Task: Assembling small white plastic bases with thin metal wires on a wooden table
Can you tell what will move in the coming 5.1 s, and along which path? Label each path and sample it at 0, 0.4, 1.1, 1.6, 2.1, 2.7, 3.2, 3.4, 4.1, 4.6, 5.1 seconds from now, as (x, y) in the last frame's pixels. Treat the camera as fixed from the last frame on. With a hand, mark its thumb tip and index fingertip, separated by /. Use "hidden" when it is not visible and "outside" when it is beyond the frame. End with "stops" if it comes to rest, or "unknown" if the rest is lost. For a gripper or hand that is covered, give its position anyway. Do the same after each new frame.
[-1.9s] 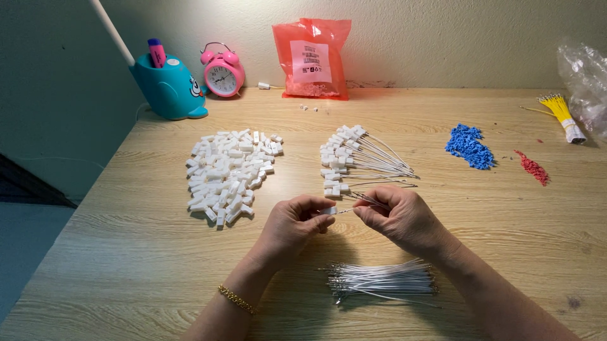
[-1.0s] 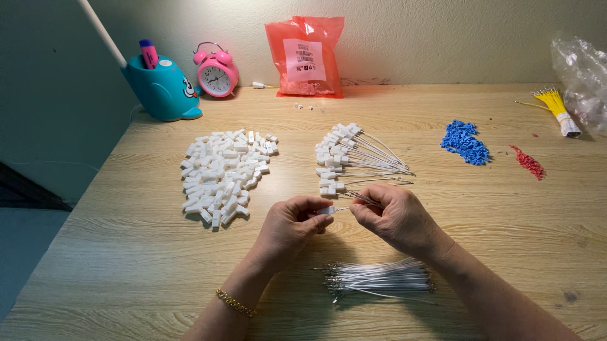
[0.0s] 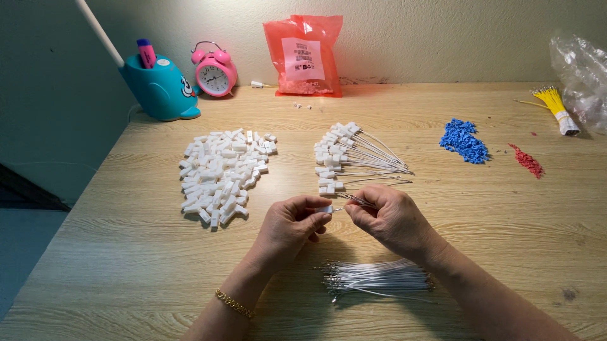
white plastic base: (324, 209) (325, 211) (326, 207) (330, 196) stops
small bunch of thin white wires: (358, 200) (358, 202) (351, 203) (361, 188) (351, 200) (360, 199) (358, 202) (356, 202) (355, 202) (354, 207) (348, 195)
left hand: (330, 217)/(329, 202) (331, 217)/(330, 202) (329, 215)/(328, 197) (241, 205)/(237, 194) (331, 200)/(332, 192) (331, 201)/(333, 200) (318, 199)/(322, 190) (317, 197)/(320, 191) (321, 199)/(322, 197) (327, 202)/(328, 202) (262, 200)/(267, 186)
right hand: (351, 209)/(349, 207) (348, 212)/(346, 211) (346, 209)/(339, 206) (357, 190)/(347, 184) (348, 203)/(349, 214) (347, 204)/(345, 204) (349, 207)/(345, 210) (350, 208)/(347, 210) (349, 207)/(349, 207) (346, 209)/(342, 207) (350, 201)/(342, 196)

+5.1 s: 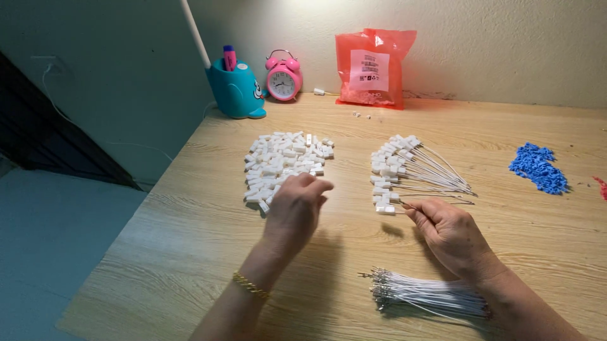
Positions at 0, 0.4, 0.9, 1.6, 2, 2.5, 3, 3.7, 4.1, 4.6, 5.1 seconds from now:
small bunch of thin white wires: (410, 207) (417, 203) (416, 216) (422, 214) (431, 208) (427, 209) (420, 219) (415, 205) (417, 200) (411, 220) (410, 216)
left hand: (323, 199)/(331, 187) (304, 205)/(300, 208) (399, 211)/(401, 208) (393, 217)/(396, 213) (385, 212)/(389, 207) (380, 208)/(388, 206) (384, 213)/(391, 210) (324, 174)/(321, 159) (317, 176)/(316, 172) (405, 224)/(407, 209) (393, 217)/(393, 206)
right hand: (411, 213)/(402, 207) (418, 209)/(408, 206) (407, 218)/(402, 218) (408, 220)/(405, 219) (416, 217)/(413, 214) (416, 218)/(414, 216) (410, 223)/(406, 219) (417, 208)/(407, 204) (420, 209)/(416, 204) (411, 222)/(411, 220) (408, 219)/(406, 217)

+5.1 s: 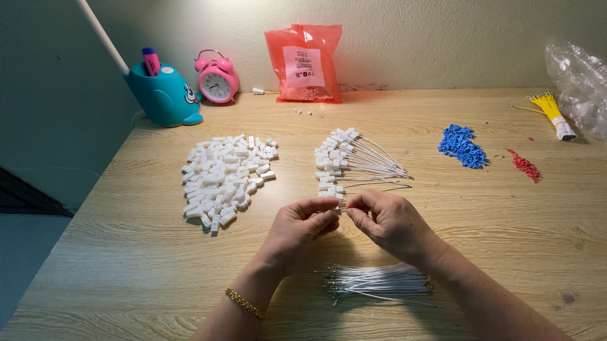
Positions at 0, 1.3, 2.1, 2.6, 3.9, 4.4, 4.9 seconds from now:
white plastic base: (336, 210) (333, 207) (326, 202) (329, 204) (333, 207) stops
left hand: (336, 212)/(335, 200) (321, 201)/(320, 194) (318, 198)/(319, 197) (321, 200)/(322, 201) unknown
right hand: (349, 212)/(347, 210) (350, 209)/(348, 207) (354, 209)/(353, 208) (353, 209)/(350, 207) (347, 194)/(351, 187) (364, 281)/(377, 265) (367, 261)/(378, 263)

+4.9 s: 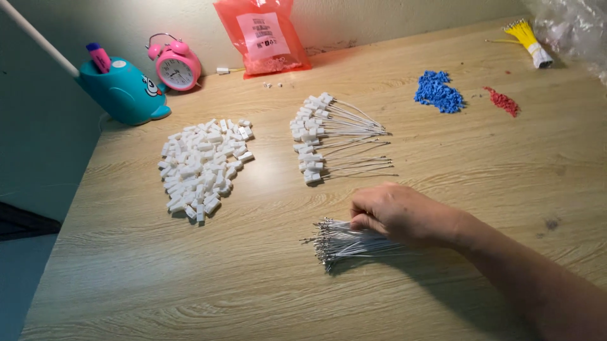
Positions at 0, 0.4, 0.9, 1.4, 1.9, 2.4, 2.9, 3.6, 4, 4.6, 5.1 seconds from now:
small bunch of thin white wires: (343, 225) (343, 222) (344, 202) (345, 201) (360, 157) (316, 151) (317, 151) (323, 163) (319, 165) (328, 162) (330, 155)
left hand: (319, 326)/(326, 319) (333, 244)/(322, 218) (348, 266)/(338, 241) (342, 239)/(324, 236) (353, 250)/(354, 238) (294, 192)/(295, 180) (313, 174)/(290, 142) (306, 163)/(304, 160) (303, 172)/(298, 161) (292, 171)/(288, 155) (255, 151)/(251, 153)
right hand: (351, 223)/(363, 223) (348, 227)/(342, 221) (344, 206)/(354, 213) (345, 210)/(359, 216) (363, 167)/(365, 180) (314, 160)/(325, 169) (323, 155)/(327, 165) (321, 173)/(321, 172) (323, 169)/(324, 175) (328, 174)/(329, 174) (328, 169)/(327, 168)

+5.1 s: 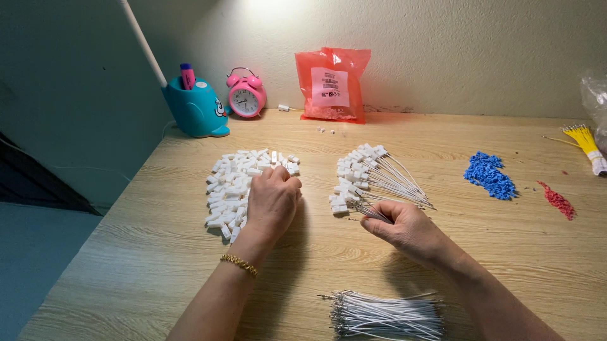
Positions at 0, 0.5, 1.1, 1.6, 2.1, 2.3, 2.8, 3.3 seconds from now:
white plastic base: hidden (342, 224) (338, 222) (340, 224) (338, 224) (338, 225) (342, 224) (336, 211)
small bunch of thin white wires: (372, 212) (367, 213) (373, 212) (371, 215) (363, 215) (364, 216) (364, 216) (402, 180)
left hand: (299, 190)/(295, 191) (337, 215)/(339, 214) (335, 222)/(337, 204) (338, 227)/(340, 206) (340, 229)/(337, 212) (341, 229)/(337, 213) (344, 228)/(341, 215) (337, 214)/(340, 207)
right hand: (368, 225)/(366, 224) (360, 225)/(361, 226) (369, 222)/(368, 222) (371, 226)/(369, 224) (363, 226)/(359, 222) (362, 225)/(359, 222) (359, 226)/(357, 224) (396, 191)/(390, 182)

